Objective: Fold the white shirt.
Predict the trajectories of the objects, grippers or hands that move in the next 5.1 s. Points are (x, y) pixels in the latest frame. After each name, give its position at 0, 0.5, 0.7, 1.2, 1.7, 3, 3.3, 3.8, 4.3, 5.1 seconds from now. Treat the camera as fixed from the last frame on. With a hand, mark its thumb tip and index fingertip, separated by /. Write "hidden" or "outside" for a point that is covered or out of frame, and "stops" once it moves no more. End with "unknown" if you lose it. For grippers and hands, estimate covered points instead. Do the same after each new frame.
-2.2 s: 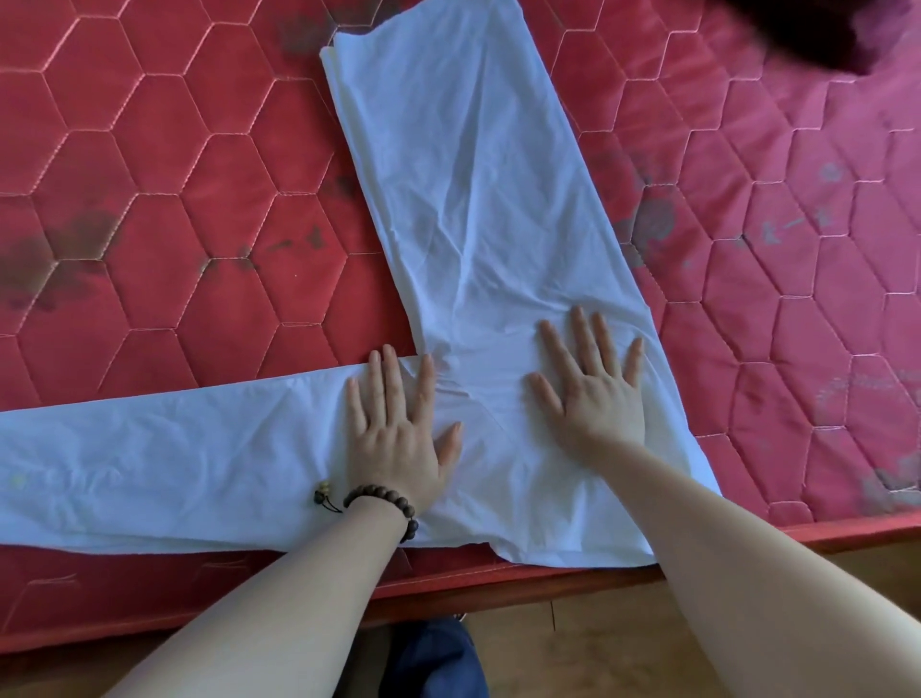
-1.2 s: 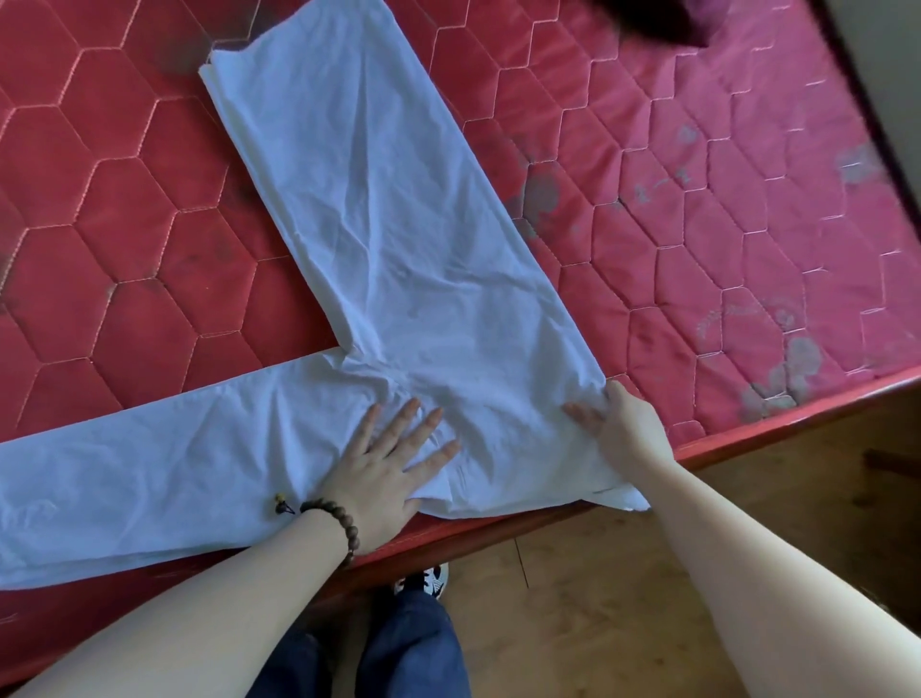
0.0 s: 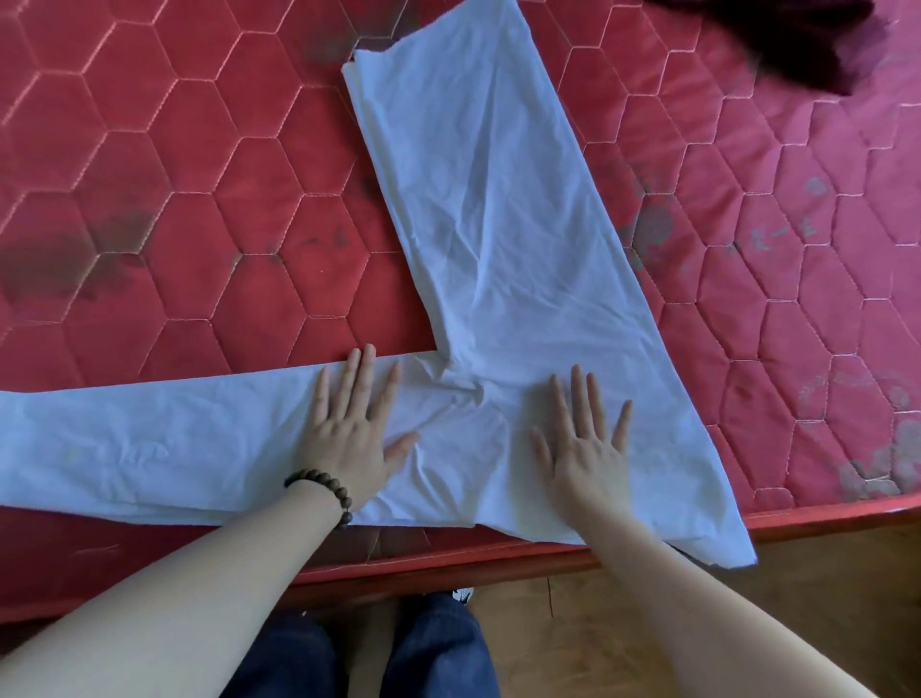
white shirt: (518, 331) (476, 326) (408, 344) (325, 364) (329, 370) (599, 305) (581, 307) (580, 292) (544, 288) (539, 303)
left hand: (414, 429)/(389, 365) (179, 457)/(159, 399) (100, 474)/(83, 408) (33, 497)/(26, 425) outside (557, 450)/(587, 371) (588, 467)/(573, 386) (617, 402)/(590, 357) (525, 405)/(526, 408) (535, 430)/(533, 378)
right hand: (539, 424)/(564, 374) (247, 460)/(257, 402) (137, 476)/(152, 414) (53, 501)/(78, 434) (29, 460)/(30, 410) (912, 237)/(889, 205) (846, 277)/(847, 243) (783, 247)/(739, 252) (575, 469)/(552, 401) (622, 378)/(600, 336)

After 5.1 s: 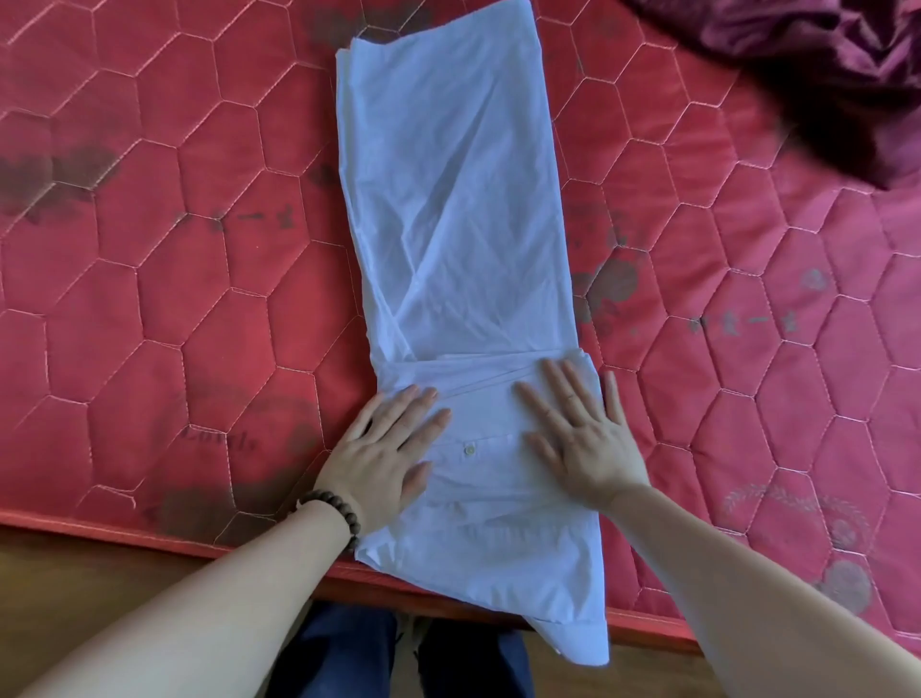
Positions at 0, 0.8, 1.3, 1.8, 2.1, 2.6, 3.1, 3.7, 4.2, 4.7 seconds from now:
white shirt: (468, 331) (472, 325) (446, 312) (433, 320) (427, 315) (418, 319) (427, 317) stops
left hand: (426, 460)/(442, 406) (361, 458)/(440, 447) (370, 368)/(381, 381) (355, 409)/(332, 443) (359, 386)/(366, 385) (345, 399)/(320, 349) (402, 421)/(409, 360) (373, 366)/(373, 324) (294, 341)/(363, 322) (284, 362)/(368, 331)
right hand: (532, 431)/(525, 381) (594, 475)/(538, 434) (568, 403)/(560, 414) (532, 416)/(529, 406) (517, 374)/(515, 367) (525, 388)/(548, 345) (456, 424)/(455, 377) (515, 324)/(519, 284) (523, 340)/(482, 306) (560, 353)/(483, 340)

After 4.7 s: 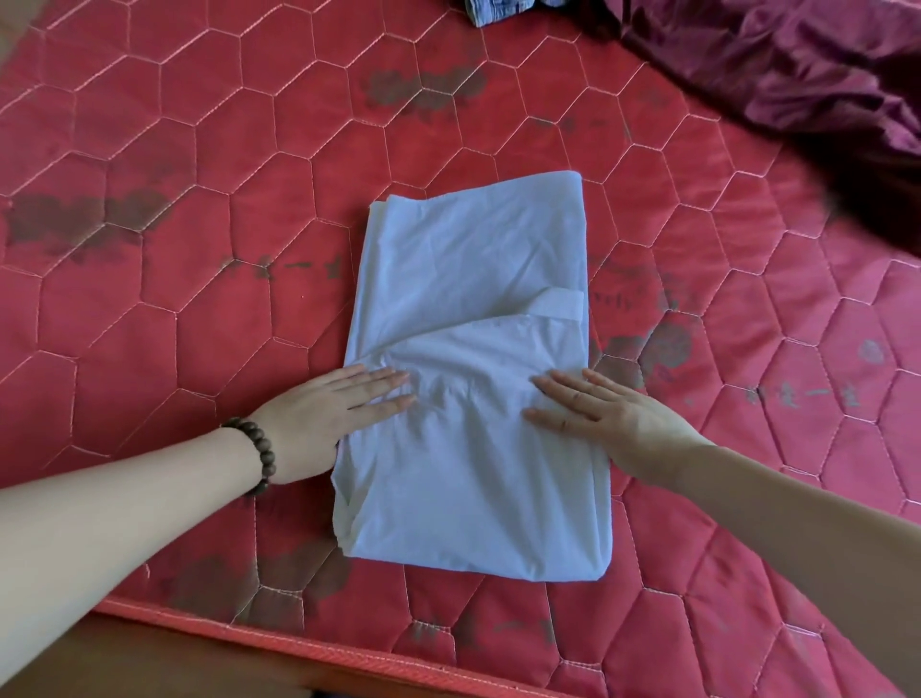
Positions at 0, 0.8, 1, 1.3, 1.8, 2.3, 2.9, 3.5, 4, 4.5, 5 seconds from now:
white shirt: (475, 381) (473, 302) (473, 298) (474, 294) (476, 303) (477, 303) (479, 297) (465, 298) (332, 285) (312, 286) (317, 268)
left hand: (321, 418)/(412, 389) (391, 259)/(389, 279) (377, 234)/(373, 261) (358, 220)/(341, 203) (455, 278)/(437, 233) (454, 274)/(434, 230) (466, 315)/(441, 261) (445, 303)/(422, 253) (338, 289)/(309, 237) (416, 257)/(387, 213) (581, 195)/(554, 146)
right hand: (612, 420)/(532, 402) (571, 264)/(583, 298) (565, 261)/(579, 267) (570, 232)/(581, 217) (495, 224)/(501, 184) (514, 282)/(507, 239) (579, 231)/(585, 241) (520, 265)/(525, 223) (337, 258)/(330, 225) (431, 226)/(430, 187) (686, 146)/(701, 104)

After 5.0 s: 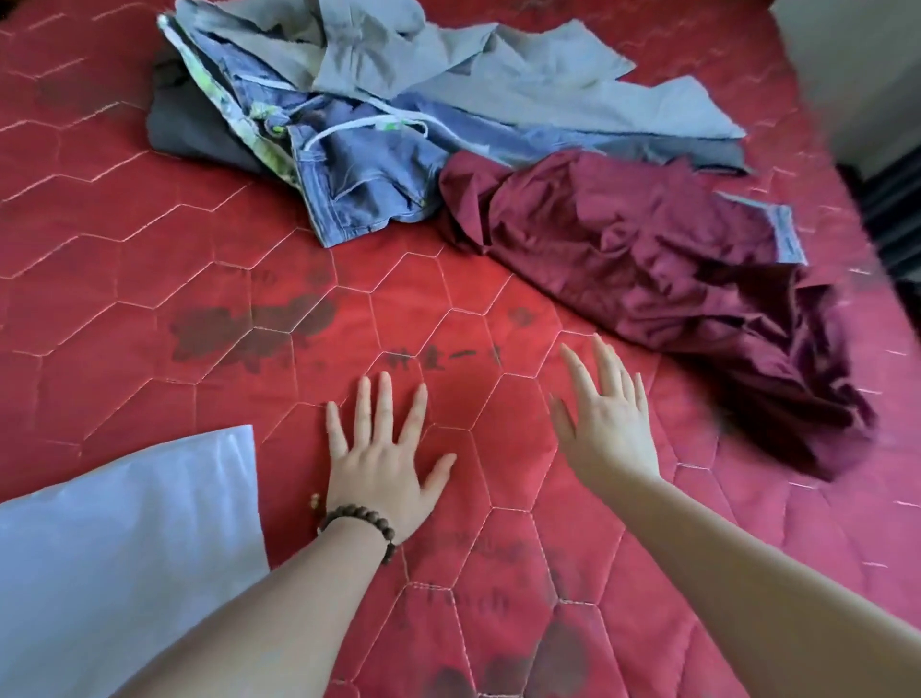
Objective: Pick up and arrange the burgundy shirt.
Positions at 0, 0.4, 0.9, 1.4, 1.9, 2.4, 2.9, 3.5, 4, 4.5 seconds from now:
burgundy shirt: (662, 281) (662, 281) (647, 313) (625, 433) (607, 643) (572, 616) outside outside hidden hidden
left hand: (446, 449)/(414, 385) (441, 459)/(414, 396) (441, 453)/(416, 391) (414, 573)/(376, 504) outside outside outside outside unknown
right hand: (555, 395)/(566, 346) (514, 276)/(542, 215) (516, 315)/(538, 331) (491, 559)/(512, 585) outside outside/(624, 669) outside unknown

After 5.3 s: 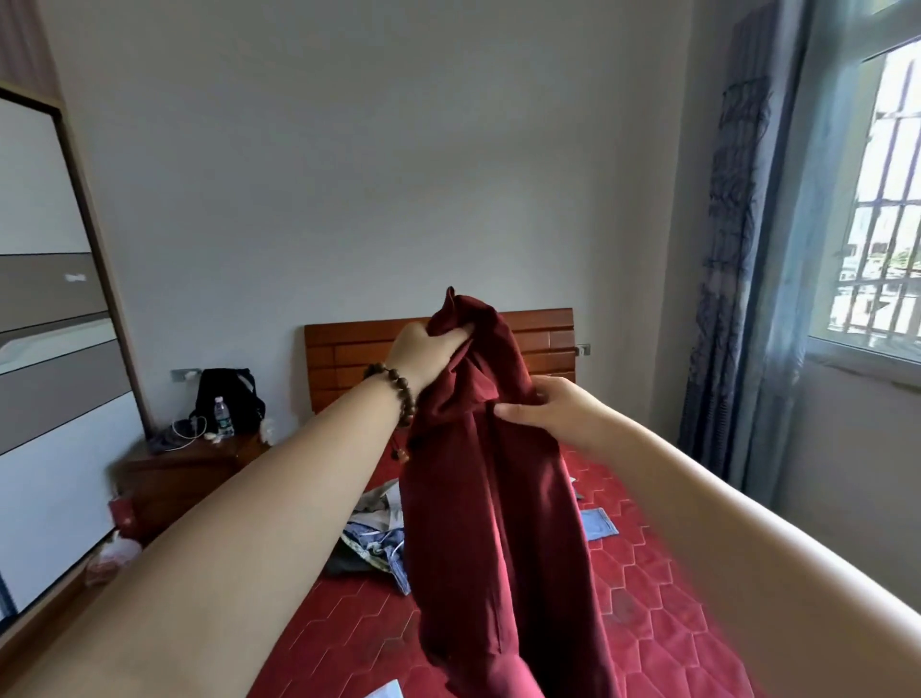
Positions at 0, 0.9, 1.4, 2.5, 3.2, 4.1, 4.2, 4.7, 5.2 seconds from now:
burgundy shirt: (497, 518) (586, 536) (505, 448) (592, 502) (537, 477) (500, 478) (504, 475) (511, 471) (518, 486)
left hand: (474, 323)/(465, 346) (557, 394)/(548, 386) (502, 278)/(495, 280) (534, 416)/(540, 404) (511, 412)/(509, 425) (472, 338)/(463, 345) (460, 339)/(458, 347) (456, 355)/(453, 353) (480, 349)/(466, 369)
right hand: (491, 406)/(495, 404) (509, 335)/(532, 358) (557, 462)/(557, 466) (621, 367)/(633, 379) (556, 332)/(547, 330) (593, 339)/(587, 343) (591, 334)/(590, 350) (591, 341)/(576, 343) (564, 351)/(573, 361)

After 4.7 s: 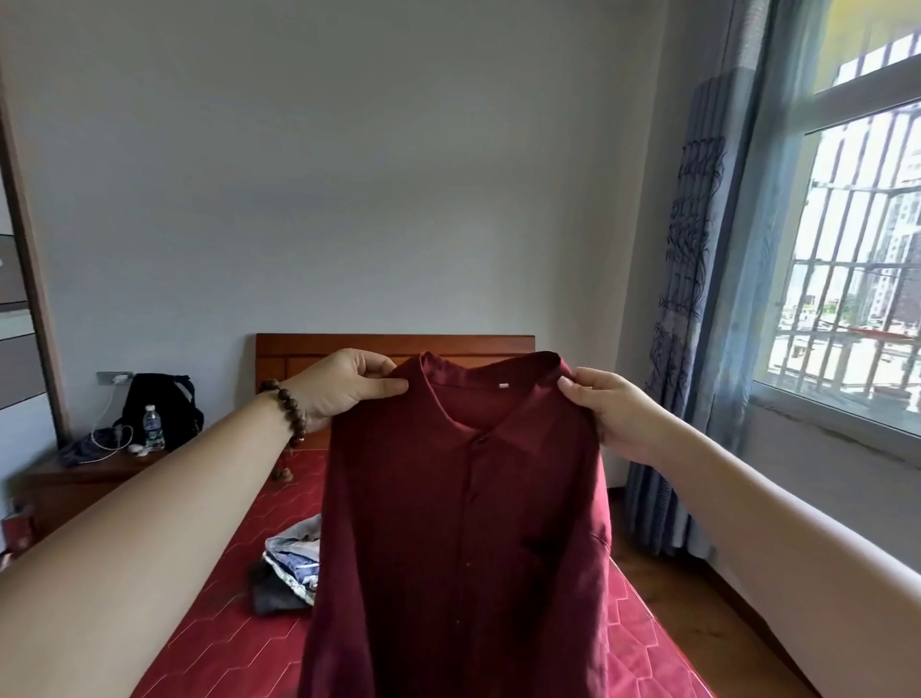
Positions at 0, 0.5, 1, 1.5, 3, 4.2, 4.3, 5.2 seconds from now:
burgundy shirt: (463, 525) (470, 540) (450, 532) (430, 531) (431, 541) (450, 586) (457, 580) (482, 431)
left hand: (411, 393)/(408, 388) (438, 385)/(422, 406) (480, 406)/(472, 388) (445, 398)/(435, 382) (380, 564)/(378, 546) (290, 512)/(285, 515) (303, 508)/(297, 513) (368, 405)/(370, 404)
right hand: (556, 384)/(540, 385) (527, 392)/(535, 404) (499, 397)/(466, 393) (468, 391)/(463, 376) (462, 352)/(468, 329) (584, 429)/(581, 414) (581, 431)/(578, 417) (574, 359)/(574, 347)

